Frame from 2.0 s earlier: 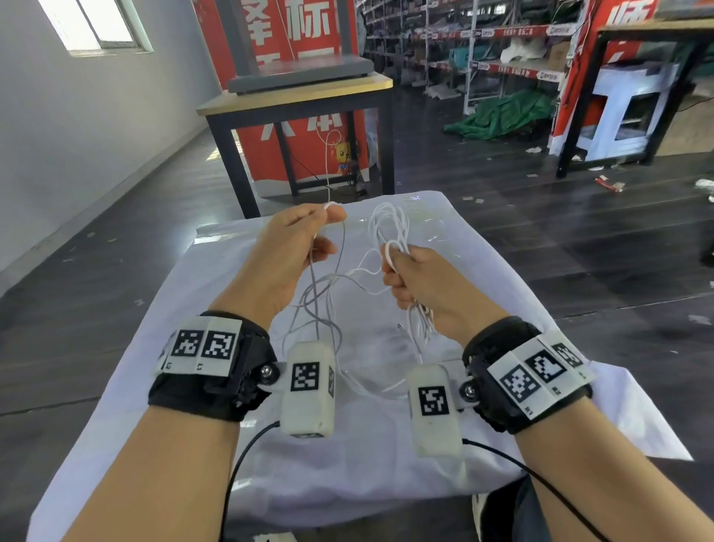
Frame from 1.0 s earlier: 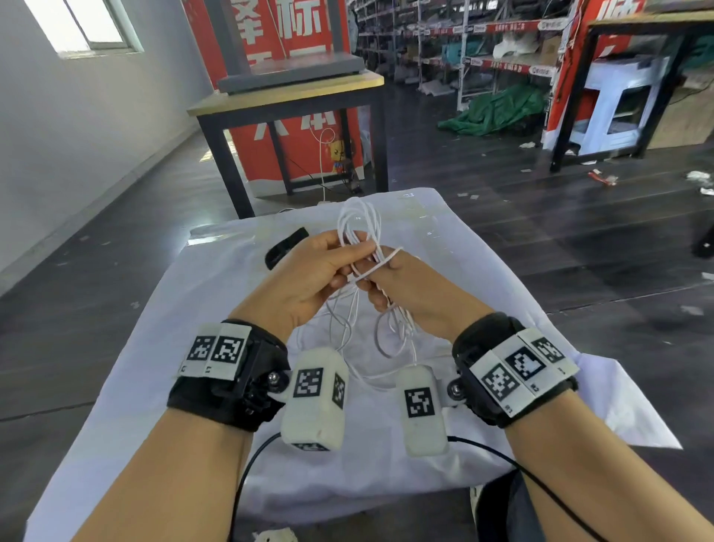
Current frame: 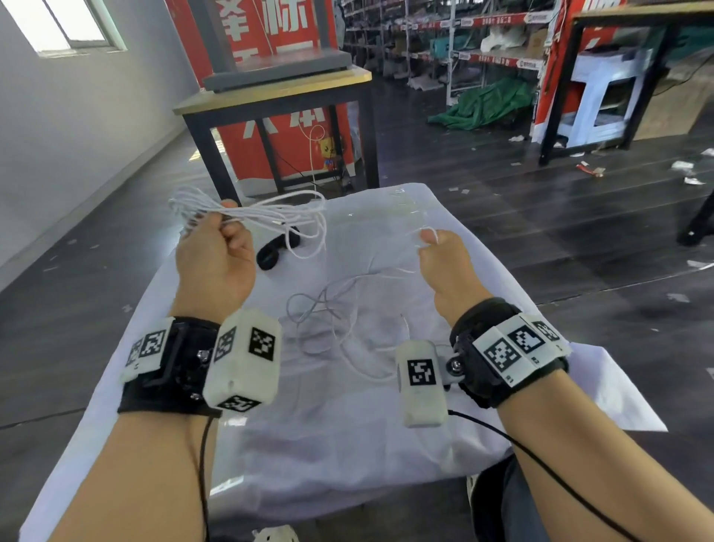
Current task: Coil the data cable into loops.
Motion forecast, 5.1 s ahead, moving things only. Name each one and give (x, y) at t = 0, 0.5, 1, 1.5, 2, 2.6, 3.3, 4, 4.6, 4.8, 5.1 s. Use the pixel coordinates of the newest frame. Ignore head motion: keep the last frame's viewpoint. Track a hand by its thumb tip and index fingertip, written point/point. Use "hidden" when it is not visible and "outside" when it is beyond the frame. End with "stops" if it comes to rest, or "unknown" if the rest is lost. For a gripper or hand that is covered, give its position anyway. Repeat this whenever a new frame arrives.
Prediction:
white data cable: (248, 216) (329, 225) (405, 210) (373, 248) (456, 213) (414, 208) (494, 210) (347, 284) (345, 277) (345, 271) (339, 276)
left hand: (227, 212)/(224, 207) (324, 216)/(333, 203) (336, 259)/(335, 244) (309, 230)/(325, 229) (279, 234)/(296, 239) (332, 236)/(344, 219) (292, 237)/(296, 235) (283, 204)/(305, 227) (336, 237)/(333, 223) (328, 216)/(330, 235) (329, 218)/(328, 237)
right hand: (422, 250)/(409, 242) (321, 257)/(320, 256) (390, 195)/(396, 226) (365, 245)/(361, 260) (448, 204)/(439, 218) (400, 201)/(395, 220) (488, 201)/(472, 211) (345, 245)/(348, 314) (334, 271)/(351, 302) (326, 276)/(342, 304) (326, 301)/(336, 314)

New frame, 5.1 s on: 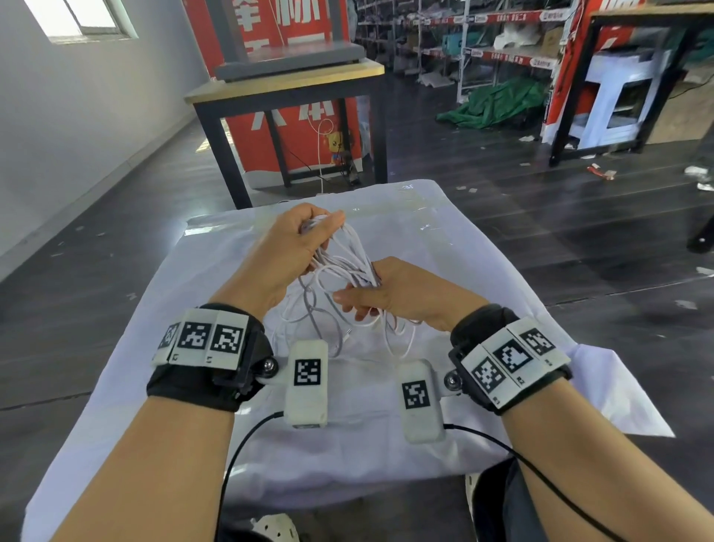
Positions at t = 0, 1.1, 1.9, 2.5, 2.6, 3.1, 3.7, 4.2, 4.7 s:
white data cable: (348, 268) (429, 213) (438, 219) (410, 223) (411, 221) (410, 225) (381, 247) (440, 236) (394, 239)
left hand: (340, 210)/(338, 229) (309, 239)/(323, 244) (286, 246)/(271, 230) (327, 296)/(321, 305) (336, 298)/(327, 308) (311, 314)/(324, 311) (310, 218)/(315, 223) (214, 238)/(209, 232) (347, 255)/(351, 247)
right hand: (335, 293)/(345, 306) (423, 184)/(414, 220) (436, 186)/(429, 223) (398, 192)/(405, 235) (401, 191)/(408, 235) (398, 197)/(401, 240) (364, 240)/(371, 273) (429, 210)/(422, 241) (379, 223)/(383, 259)

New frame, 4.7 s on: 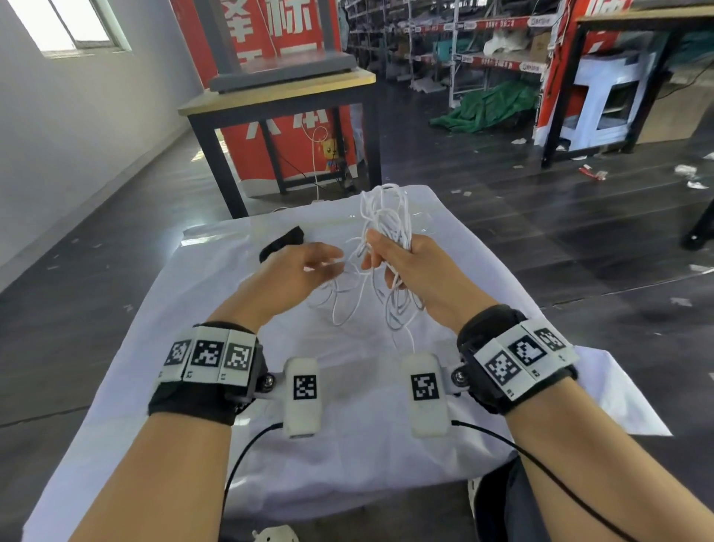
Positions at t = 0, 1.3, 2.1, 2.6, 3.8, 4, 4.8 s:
white data cable: (387, 246) (429, 225) (359, 301) (361, 292) (374, 248) stops
left hand: (341, 263)/(346, 255) (304, 273)/(308, 265) (303, 329)/(297, 320) (309, 279)/(304, 278) (310, 248)/(309, 228) (311, 241)/(313, 223) (333, 238)/(347, 235)
right hand: (372, 231)/(377, 266) (415, 200)/(407, 235) (338, 310)/(354, 336) (346, 295)/(357, 321) (360, 251)/(369, 268) (369, 246)/(375, 260) (372, 243)/(368, 253)

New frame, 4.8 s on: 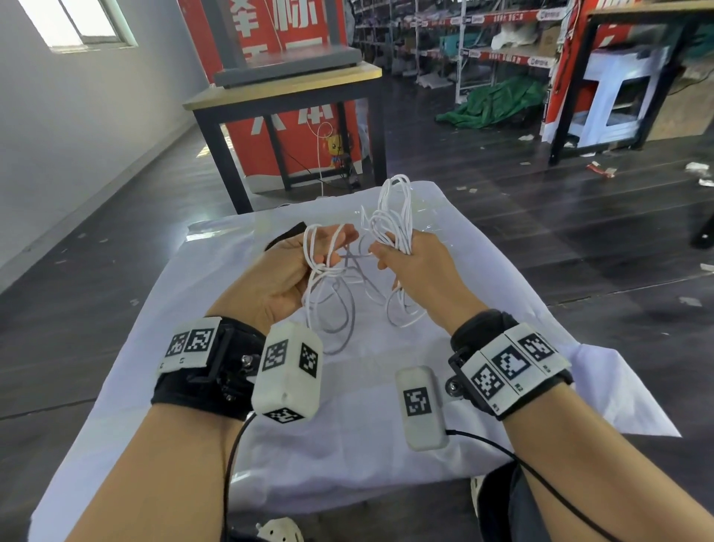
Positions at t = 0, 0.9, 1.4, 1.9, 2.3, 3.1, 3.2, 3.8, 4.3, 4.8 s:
white data cable: (382, 240) (353, 265) (342, 285) (330, 284) (346, 290) (356, 282) (356, 278) (366, 281) (367, 283) (370, 271)
left hand: (338, 234)/(353, 231) (333, 227)/(349, 249) (338, 241)/(348, 272) (330, 249)/(338, 274) (348, 280)/(367, 265) (366, 297)/(376, 285) (367, 298)/(383, 277) (351, 290)/(351, 281) (347, 273)/(354, 270) (364, 262)/(367, 248)
right hand: (378, 239)/(374, 248) (355, 275)/(349, 281) (369, 293)/(367, 308) (338, 275)/(348, 297) (347, 289)/(378, 306) (361, 269)/(365, 292) (361, 264)/(363, 285) (358, 261)/(360, 281) (352, 239)/(356, 278) (380, 246)/(376, 263)

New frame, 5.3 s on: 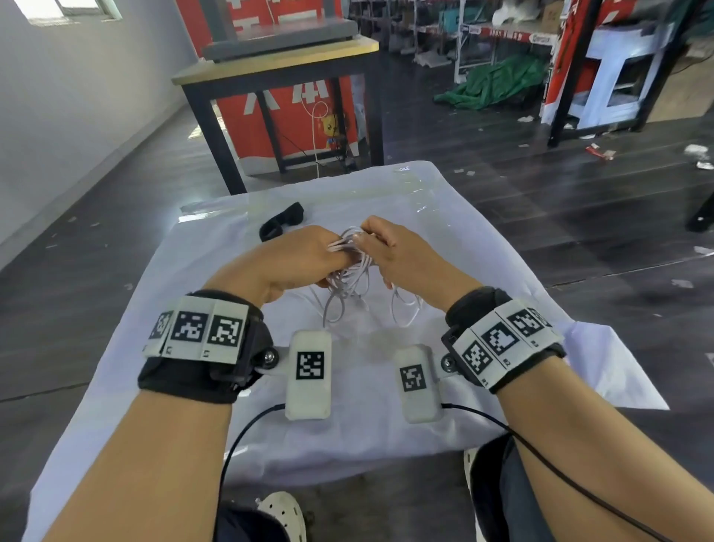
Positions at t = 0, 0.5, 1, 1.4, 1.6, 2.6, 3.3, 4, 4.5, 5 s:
white data cable: (351, 265) (364, 244) (290, 178) (290, 185) (334, 204) (364, 227) (360, 225) (419, 228) (404, 194) (538, 169)
left hand: (359, 252)/(352, 273) (352, 228)/(344, 249) (274, 184)/(287, 200) (277, 194)/(291, 205) (314, 201)/(322, 215) (361, 231)/(344, 186) (352, 202)/(335, 178) (377, 257)/(384, 255) (404, 236)/(397, 213) (341, 226)/(346, 230)
right hand: (350, 231)/(361, 249) (391, 221)/(405, 245) (431, 228)/(428, 229) (397, 210)/(415, 180) (355, 204)/(380, 141) (360, 231)/(374, 248) (342, 234)/(350, 245) (421, 207)/(427, 210) (388, 176)/(385, 197) (516, 166)/(511, 175)

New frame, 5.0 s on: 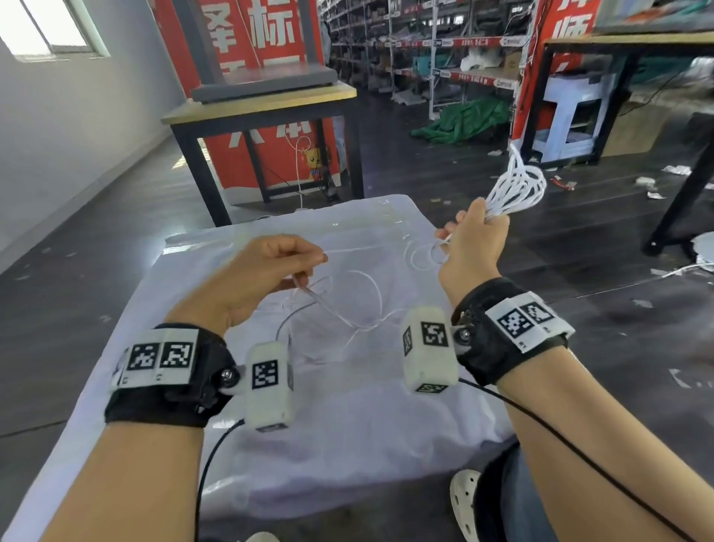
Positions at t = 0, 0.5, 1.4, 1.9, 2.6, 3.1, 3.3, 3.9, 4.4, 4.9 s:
white data cable: (493, 209) (369, 269) (361, 252) (371, 250) (446, 231) (426, 221) (433, 221) (474, 221) (423, 219) (433, 215)
left hand: (322, 259)/(327, 262) (315, 213)/(325, 218) (297, 231)/(311, 234) (348, 268)/(360, 246) (315, 269)/(340, 265) (346, 283)/(355, 264) (366, 291)/(370, 291) (226, 301)/(245, 281) (357, 257)/(366, 250) (373, 310)/(392, 313)
right hand: (477, 205)/(472, 213) (347, 245)/(358, 276) (352, 231)/(357, 253) (347, 244)/(364, 253) (435, 217)/(433, 218) (417, 203)/(413, 210) (426, 197)/(419, 203) (465, 210)/(462, 213) (414, 203)/(410, 208) (420, 192)/(420, 218)

